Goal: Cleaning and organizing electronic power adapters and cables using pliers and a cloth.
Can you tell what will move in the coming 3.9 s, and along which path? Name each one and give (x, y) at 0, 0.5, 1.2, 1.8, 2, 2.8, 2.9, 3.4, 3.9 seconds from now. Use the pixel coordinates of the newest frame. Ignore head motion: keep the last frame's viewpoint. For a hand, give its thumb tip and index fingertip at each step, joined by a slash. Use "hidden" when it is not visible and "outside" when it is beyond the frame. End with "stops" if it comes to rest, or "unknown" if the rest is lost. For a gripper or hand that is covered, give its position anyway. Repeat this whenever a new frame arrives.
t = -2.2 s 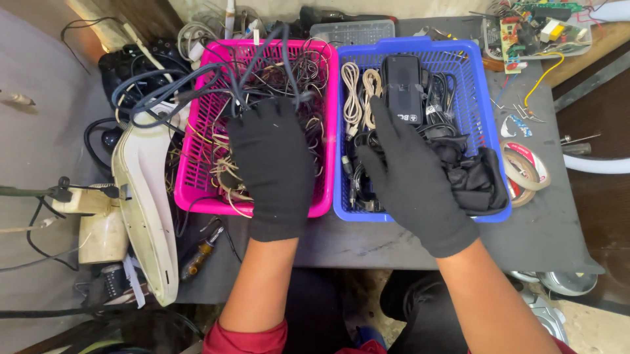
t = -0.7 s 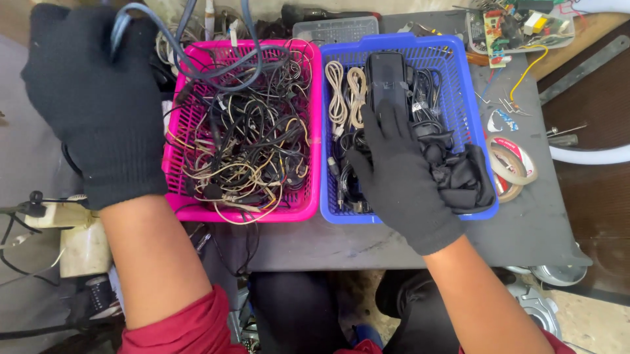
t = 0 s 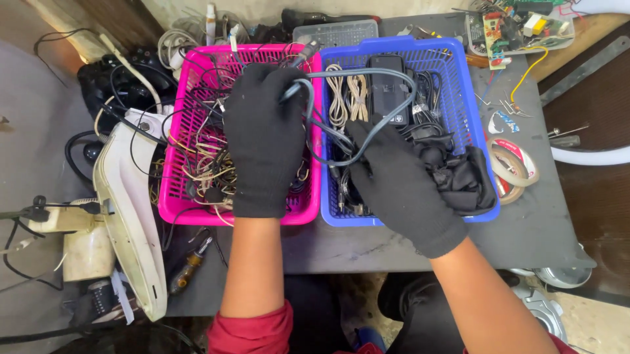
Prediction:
blue-gray audio cable: (317, 120) (300, 127) (299, 103) (281, 110) (296, 106) (373, 71) (388, 70) (406, 89) (427, 91)
left hand: (297, 95)/(301, 79) (259, 114)/(259, 84) (204, 127)/(188, 103) (210, 128)/(201, 107) (213, 126)/(205, 106) (237, 119)/(191, 92) (262, 116)/(199, 82) (303, 111)/(333, 118) (328, 115)/(346, 129)
right hand: (356, 167)/(343, 131) (324, 160)/(346, 156) (350, 148)/(336, 116) (338, 150)/(339, 151) (322, 120)/(351, 133) (409, 82)/(398, 98) (429, 82)/(412, 87) (426, 90)/(410, 93) (461, 84)/(539, 61)

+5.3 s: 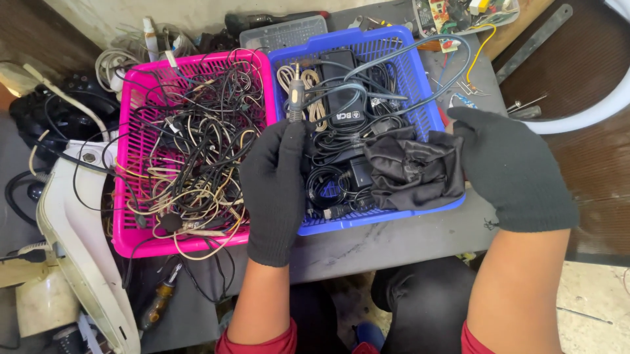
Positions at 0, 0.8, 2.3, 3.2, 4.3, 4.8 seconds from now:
blue-gray audio cable: (379, 95) (369, 100) (385, 67) (419, 49) (328, 85) (365, 72)
black satin cloth: (415, 169) (395, 180) (326, 83) (358, 76) (383, 73) (334, 134)
left hand: (294, 130)/(307, 154) (297, 133)/(316, 133) (309, 140)/(324, 129) (311, 144)/(320, 136) (296, 143)/(314, 165) (296, 138)/(313, 152)
right hand: (463, 132)/(447, 116) (393, 173)/(390, 172) (313, 66)/(310, 87) (354, 67)/(348, 87) (369, 63)/(375, 76) (302, 115)/(290, 91)

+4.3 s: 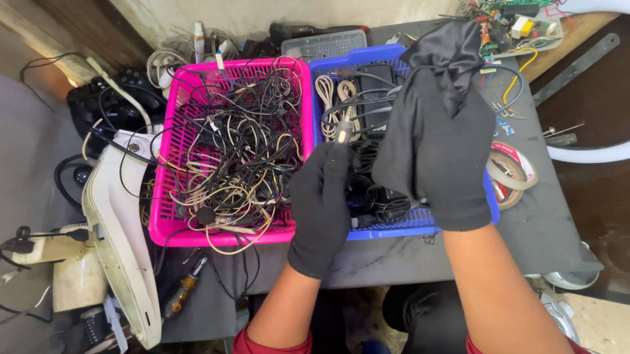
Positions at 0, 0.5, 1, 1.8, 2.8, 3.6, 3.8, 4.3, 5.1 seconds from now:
blue-gray audio cable: (379, 96) (417, 87) (414, 89) (427, 81) (428, 79) (416, 87) stops
black satin cloth: (428, 88) (374, 145) (380, 135) (382, 149) (383, 138) (383, 152) (382, 153) (381, 153) (373, 156)
left hand: (342, 150)/(355, 172) (341, 145)/(354, 160) (354, 150)/(362, 161) (351, 147)/(361, 141) (347, 147)/(359, 142) (356, 149)/(365, 143) (357, 151)/(365, 136) (354, 141)/(366, 144) (355, 143)/(364, 144)
right hand: (420, 78)/(423, 91) (351, 123)/(339, 100) (366, 118)/(362, 104) (395, 85)/(358, 99) (397, 89)/(370, 92) (378, 127)/(351, 117) (384, 133)/(351, 115) (367, 115)/(354, 100) (360, 122)/(358, 102)

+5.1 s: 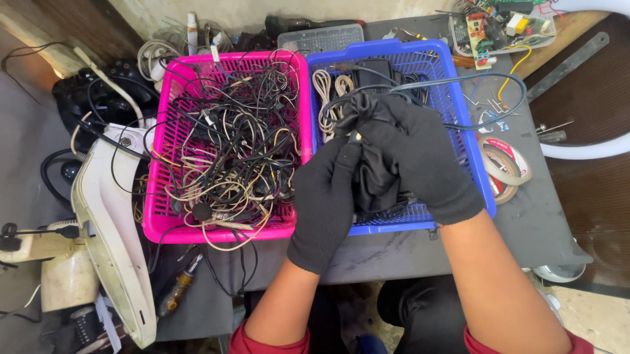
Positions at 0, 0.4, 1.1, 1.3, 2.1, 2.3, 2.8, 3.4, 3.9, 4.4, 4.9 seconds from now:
blue-gray audio cable: (413, 86) (418, 89) (415, 89) (419, 94) (418, 90) (415, 88) (416, 91) (458, 95) (412, 93) (416, 97) (414, 98)
black satin cloth: (372, 155) (381, 124) (379, 147) (377, 144) (375, 131) (373, 124) (369, 130) (388, 126) (374, 150) (367, 146) (364, 144)
left hand: (354, 142)/(363, 144) (352, 149)/(360, 143) (356, 146)/(361, 140) (355, 144)/(361, 139) (344, 142)/(356, 147) (341, 145)/(355, 154) (343, 143)/(357, 158) (340, 143)/(355, 164) (350, 145)/(358, 172) (347, 145)/(359, 160) (341, 147)/(353, 165)
right hand: (359, 121)/(357, 100) (376, 106)/(390, 112) (362, 112)/(370, 103) (360, 106)/(372, 94) (353, 122)/(356, 98) (344, 129)/(356, 101) (344, 132)/(347, 108) (413, 80)/(401, 59) (368, 118)/(364, 123) (392, 94)/(383, 89) (352, 119)/(344, 109)

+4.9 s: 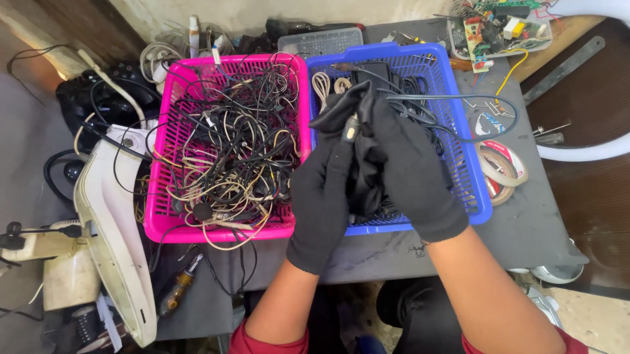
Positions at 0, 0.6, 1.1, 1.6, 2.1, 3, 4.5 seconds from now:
black satin cloth: (364, 143) (371, 151) (372, 161) (378, 153) (372, 149) (369, 148) (378, 158)
left hand: (342, 146)/(354, 163) (333, 140)/(349, 138) (358, 146)/(363, 139) (366, 150)/(369, 142) (351, 144)/(360, 141) (349, 147)/(355, 131) (353, 152)/(362, 172)
right hand: (352, 117)/(345, 108) (362, 131)/(356, 124) (368, 126)/(371, 118) (372, 125)/(372, 128) (367, 119)/(366, 133) (367, 119)/(352, 114) (388, 112)/(366, 144)

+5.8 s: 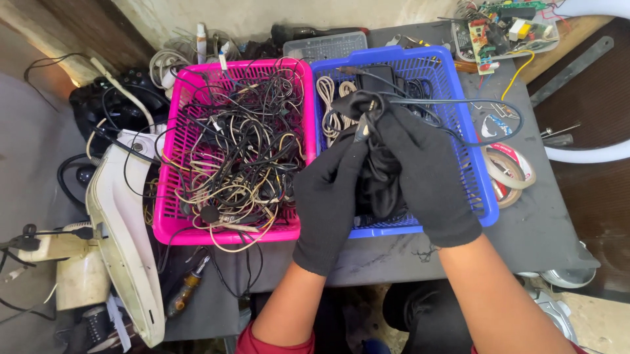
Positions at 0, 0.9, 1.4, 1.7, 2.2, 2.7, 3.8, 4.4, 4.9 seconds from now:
black satin cloth: (379, 157) (372, 162) (374, 155) (377, 154) (360, 130) (376, 161) (359, 113) (374, 156) (360, 165)
left hand: (364, 144)/(365, 134) (342, 139)/(359, 160) (350, 145)/(363, 155) (355, 148)/(364, 156) (341, 143)/(351, 166) (351, 149)/(360, 175) (354, 144)/(356, 151) (365, 149)/(355, 151) (334, 146)/(337, 126)
right hand: (378, 113)/(365, 106) (365, 130)/(359, 125) (386, 112)/(374, 125) (390, 107)/(373, 131) (373, 128)/(364, 148) (388, 106)/(366, 125) (352, 151)/(358, 122) (372, 131)/(373, 148) (342, 144)/(345, 130)

